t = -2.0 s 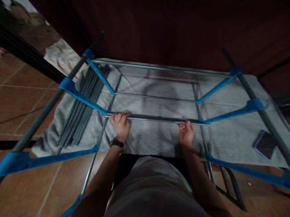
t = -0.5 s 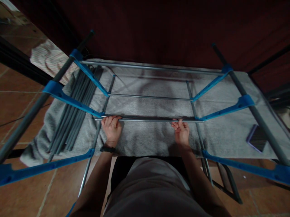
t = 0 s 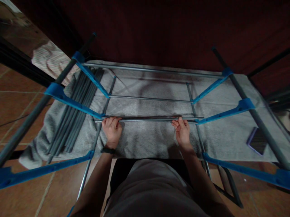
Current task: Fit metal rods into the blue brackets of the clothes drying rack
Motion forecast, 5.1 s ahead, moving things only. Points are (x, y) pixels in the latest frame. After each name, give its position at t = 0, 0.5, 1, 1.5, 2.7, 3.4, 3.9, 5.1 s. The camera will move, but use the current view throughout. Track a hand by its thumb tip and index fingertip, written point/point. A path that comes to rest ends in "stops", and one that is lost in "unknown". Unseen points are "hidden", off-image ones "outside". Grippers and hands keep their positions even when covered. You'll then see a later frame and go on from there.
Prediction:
silver metal rod: (149, 119) (149, 114) (147, 107) (147, 105) (146, 101) (148, 97) (148, 94) (150, 94)
left hand: (118, 123)/(122, 120) (119, 119)/(123, 115) (121, 114)/(124, 111) (121, 112)/(124, 109) (119, 107)/(122, 103) (119, 101)/(125, 95) (121, 98)/(125, 92) (100, 89)/(106, 93)
right hand: (180, 118)/(181, 122) (181, 109)/(182, 114) (178, 99)/(179, 105) (177, 98)/(179, 104) (177, 96)/(179, 100) (178, 95)/(180, 100) (178, 93)/(180, 99) (179, 93)/(180, 98)

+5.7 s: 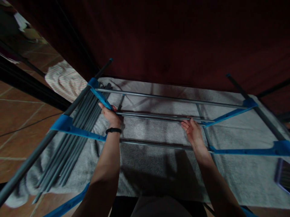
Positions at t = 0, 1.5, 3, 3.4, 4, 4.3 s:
right hand: (190, 119)/(187, 122) (113, 112)/(114, 113) (110, 112)/(112, 112) (107, 112)/(112, 112) (109, 112)/(111, 112) (112, 112)/(113, 112)

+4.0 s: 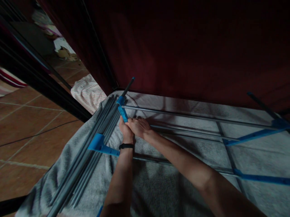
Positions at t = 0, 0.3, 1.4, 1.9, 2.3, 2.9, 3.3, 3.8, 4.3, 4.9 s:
silver metal rod: (180, 131) (181, 131) (178, 129) (179, 127) (179, 127) (179, 127) (179, 127) (179, 127) (179, 127) (174, 126)
left hand: (125, 117)/(125, 123) (122, 116)/(125, 123) (121, 118)/(125, 122) (124, 123)/(123, 124) (176, 157)/(177, 154) (180, 164)/(180, 161) (180, 165)/(180, 161) (179, 165)/(180, 161) (179, 164)/(180, 161) (179, 137)/(180, 133)
right hand: (127, 124)/(128, 124) (130, 125)/(129, 124) (129, 125)/(129, 122) (202, 153)/(197, 147) (243, 179)/(240, 176) (238, 178)/(237, 171) (238, 177)/(234, 169) (237, 177)/(234, 170) (236, 178)/(235, 171) (222, 149)/(225, 141)

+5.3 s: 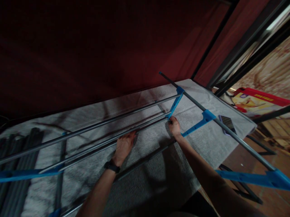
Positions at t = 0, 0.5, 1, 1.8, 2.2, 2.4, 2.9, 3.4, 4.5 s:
silver metal rod: (117, 135) (116, 135) (116, 135) (116, 135) (116, 135) (116, 135) (117, 135) (124, 136) (128, 133)
left hand: (134, 137)/(136, 132) (134, 136)/(136, 131) (134, 136)/(136, 132) (135, 135)/(135, 133) (135, 136)/(136, 132) (135, 135)/(135, 133) (135, 135)/(136, 133) (129, 142)/(130, 138) (65, 175)/(55, 173)
right hand: (169, 123)/(167, 118) (169, 124)/(167, 117) (170, 124)/(166, 117) (170, 124)/(167, 117) (170, 124)/(167, 117) (170, 124)/(167, 117) (170, 124)/(167, 118) (170, 124)/(169, 121) (139, 136)/(141, 135)

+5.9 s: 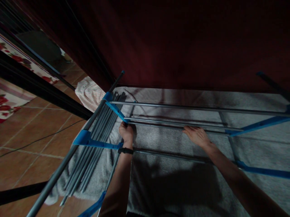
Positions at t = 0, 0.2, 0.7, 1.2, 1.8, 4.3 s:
silver metal rod: (179, 124) (179, 123) (171, 122) (171, 122) (170, 122) (174, 123)

